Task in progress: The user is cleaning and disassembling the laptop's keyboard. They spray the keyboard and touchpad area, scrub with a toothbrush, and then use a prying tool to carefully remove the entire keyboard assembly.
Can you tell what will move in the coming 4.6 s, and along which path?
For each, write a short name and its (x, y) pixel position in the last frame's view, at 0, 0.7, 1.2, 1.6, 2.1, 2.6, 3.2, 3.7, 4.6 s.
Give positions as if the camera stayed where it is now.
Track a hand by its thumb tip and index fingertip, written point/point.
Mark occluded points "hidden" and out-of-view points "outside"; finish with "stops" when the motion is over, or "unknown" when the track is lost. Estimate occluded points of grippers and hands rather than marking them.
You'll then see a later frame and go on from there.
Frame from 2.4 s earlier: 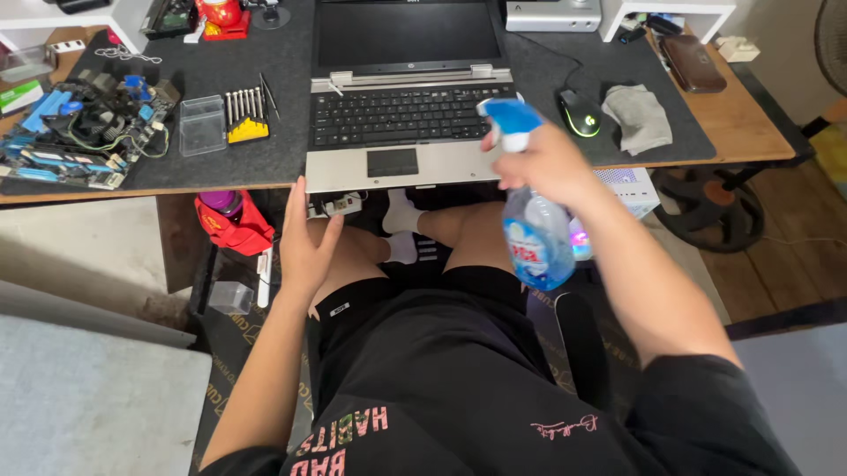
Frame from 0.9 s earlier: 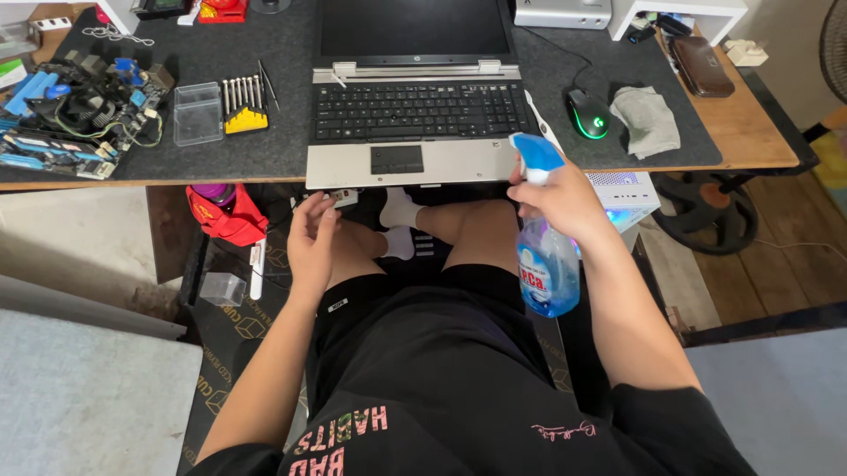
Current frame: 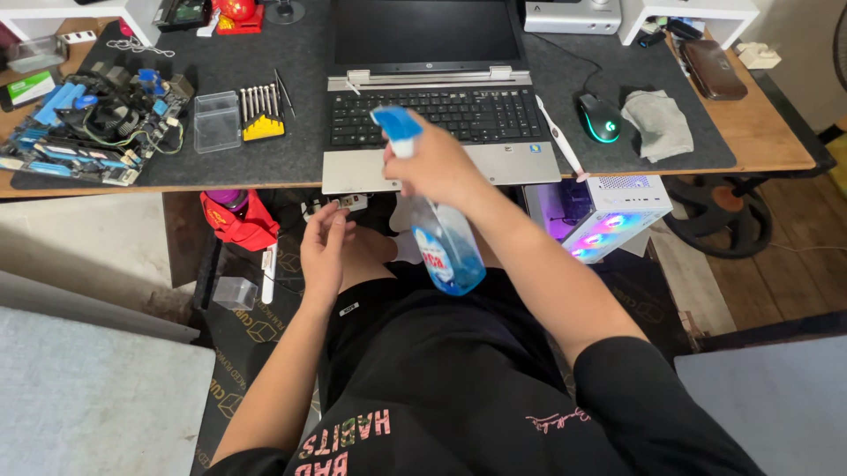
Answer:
blue spray bottle: (437, 218) (586, 194) (595, 251) (520, 229) (541, 195) (587, 211) (634, 153) (780, 98) (769, 95)
left hand: (343, 224)/(339, 210) (346, 223)/(346, 212) (341, 223)/(339, 210) (336, 222)/(334, 210) (336, 222)/(337, 212) (340, 222)/(338, 212) (331, 223)/(331, 212) (323, 216)/(327, 212) (326, 213)/(343, 207)
right hand: (379, 177)/(386, 157) (540, 146)/(548, 128) (547, 217)/(551, 191) (462, 194)/(460, 170) (504, 149)/(506, 122) (545, 166)/(546, 138) (600, 79)/(602, 103) outside/(838, 2) (699, 140)/(743, 137)

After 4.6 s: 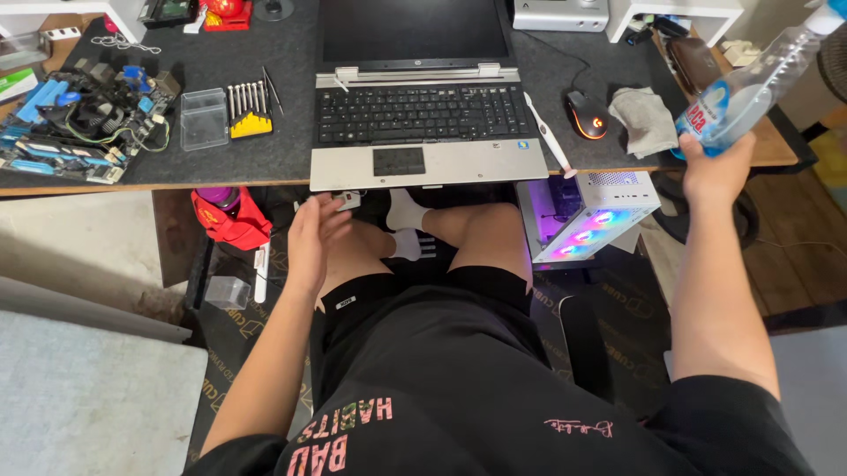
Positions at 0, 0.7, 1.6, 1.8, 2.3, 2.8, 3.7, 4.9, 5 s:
white toothbrush: (548, 135) (550, 130) (502, 158) (505, 120) (481, 117) (424, 157) (411, 195) (399, 187) (412, 183)
left hand: (314, 208)/(332, 202) (313, 197)/(342, 200) (343, 219)/(304, 185) (346, 220)/(308, 189) (344, 217)/(308, 186) (342, 221)/(308, 193) (333, 220)/(309, 186) (342, 225)/(312, 189) (342, 226)/(312, 190)
right hand: (685, 133)/(728, 130) (550, 158)/(560, 140) (507, 183)/(506, 178) (509, 138)/(508, 133) (489, 135)/(483, 129) (438, 183)/(433, 183) (426, 231)/(423, 210) (413, 212)/(412, 205) (427, 206)/(433, 205)

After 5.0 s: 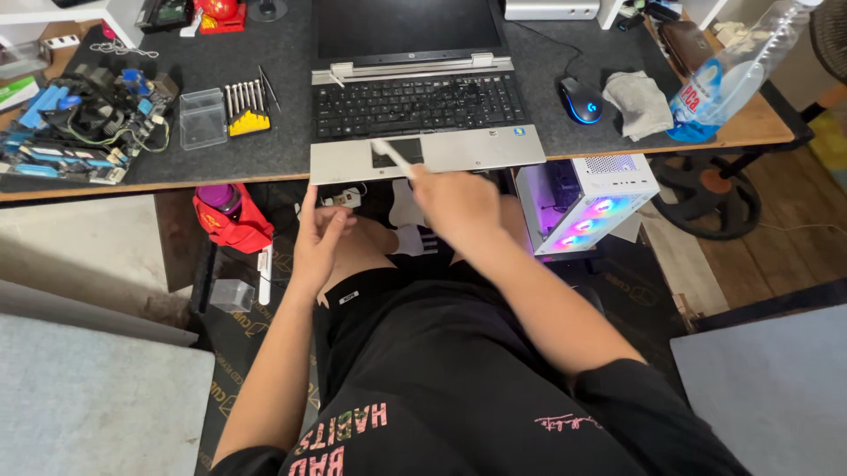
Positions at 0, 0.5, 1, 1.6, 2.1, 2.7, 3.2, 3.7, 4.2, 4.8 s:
white toothbrush: (409, 171) (448, 165) (446, 134) (462, 169) (421, 181) (452, 187) (449, 171) (422, 176) (406, 194) (436, 185)
right hand: (426, 198)/(432, 197) (467, 191)/(472, 192) (468, 172)/(451, 157) (474, 198)/(454, 184) (430, 202)/(421, 189) (464, 207)/(450, 192) (457, 194)/(447, 178) (430, 203)/(420, 190) (416, 217)/(403, 204) (450, 202)/(433, 189)

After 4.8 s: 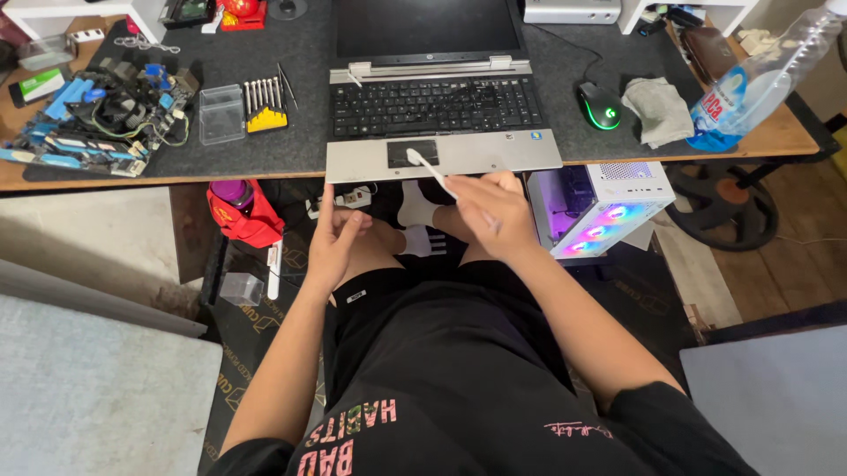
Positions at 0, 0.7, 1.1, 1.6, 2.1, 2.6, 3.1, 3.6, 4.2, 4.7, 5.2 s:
white toothbrush: (451, 188) (377, 168) (358, 184) (393, 181) (424, 188) (421, 190) (443, 193) (496, 198) (551, 191) (540, 177) (562, 177)
left hand: (359, 222)/(329, 189) (362, 224)/(332, 190) (360, 222)/(330, 187) (362, 223)/(334, 190) (363, 223)/(332, 190) (362, 222)/(332, 189) (362, 222)/(331, 187) (355, 222)/(329, 189) (395, 259)/(395, 237) (409, 285)/(400, 265) (414, 287)/(404, 265)
right hand: (464, 205)/(448, 192) (384, 183)/(369, 176) (375, 199)/(360, 193) (403, 199)/(389, 186) (437, 203)/(424, 198) (434, 213)/(422, 201) (451, 216)/(438, 205) (501, 227)/(495, 212) (550, 221)/(546, 204) (546, 203)/(540, 184) (566, 203)/(563, 185)

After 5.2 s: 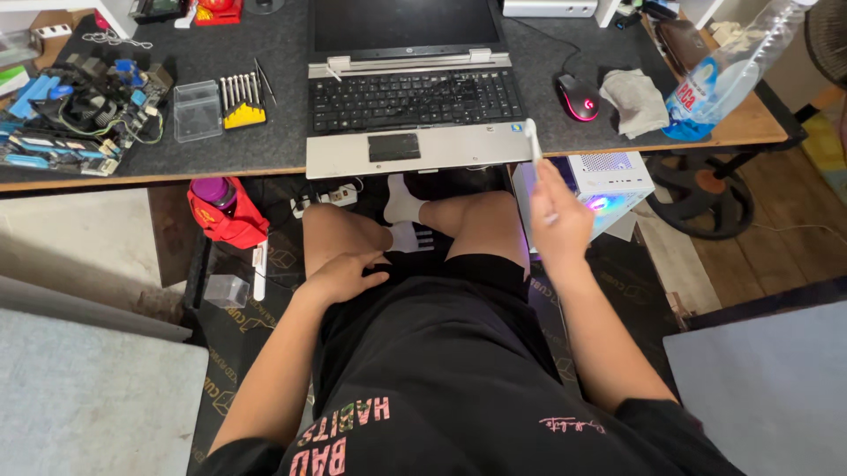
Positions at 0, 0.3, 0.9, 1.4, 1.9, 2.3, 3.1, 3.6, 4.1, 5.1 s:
white toothbrush: (540, 167) (460, 180) (470, 168) (440, 175) (462, 185) (516, 173) (520, 173) (520, 176) (516, 178) (468, 195)
right hand: (545, 192)/(542, 175) (465, 208)/(456, 193) (477, 192)/(469, 180) (443, 201)/(436, 186) (470, 205)/(462, 196) (512, 192)/(509, 189) (527, 181)/(516, 180) (527, 179)/(515, 178) (530, 184)/(517, 192) (477, 202)/(464, 200)

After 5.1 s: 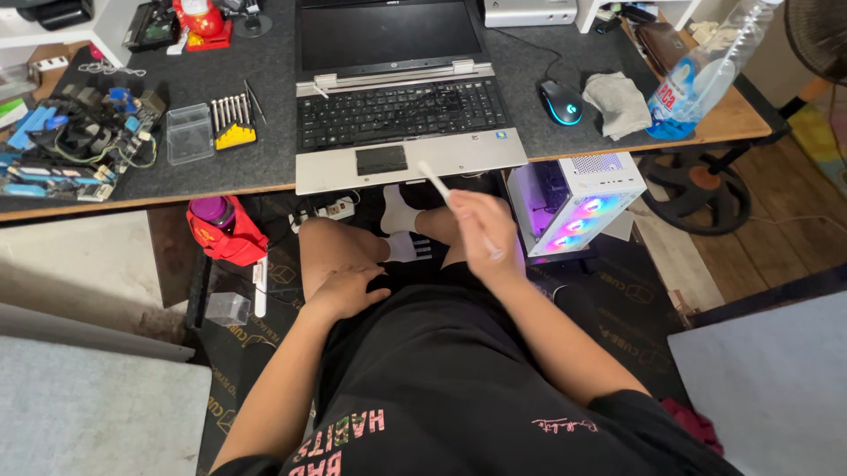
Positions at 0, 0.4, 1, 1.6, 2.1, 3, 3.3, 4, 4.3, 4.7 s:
white toothbrush: (455, 205) (483, 205) (462, 214) (523, 191) (539, 194) (532, 175) (532, 172) (517, 182) (478, 194) (489, 181)
right hand: (464, 211)/(452, 210) (498, 210)/(486, 209) (472, 222)/(459, 217) (537, 201)/(524, 193) (555, 205)/(542, 195) (538, 181)/(529, 181) (534, 182)/(530, 177) (521, 192)/(511, 188) (479, 206)/(471, 202) (492, 194)/(483, 187)

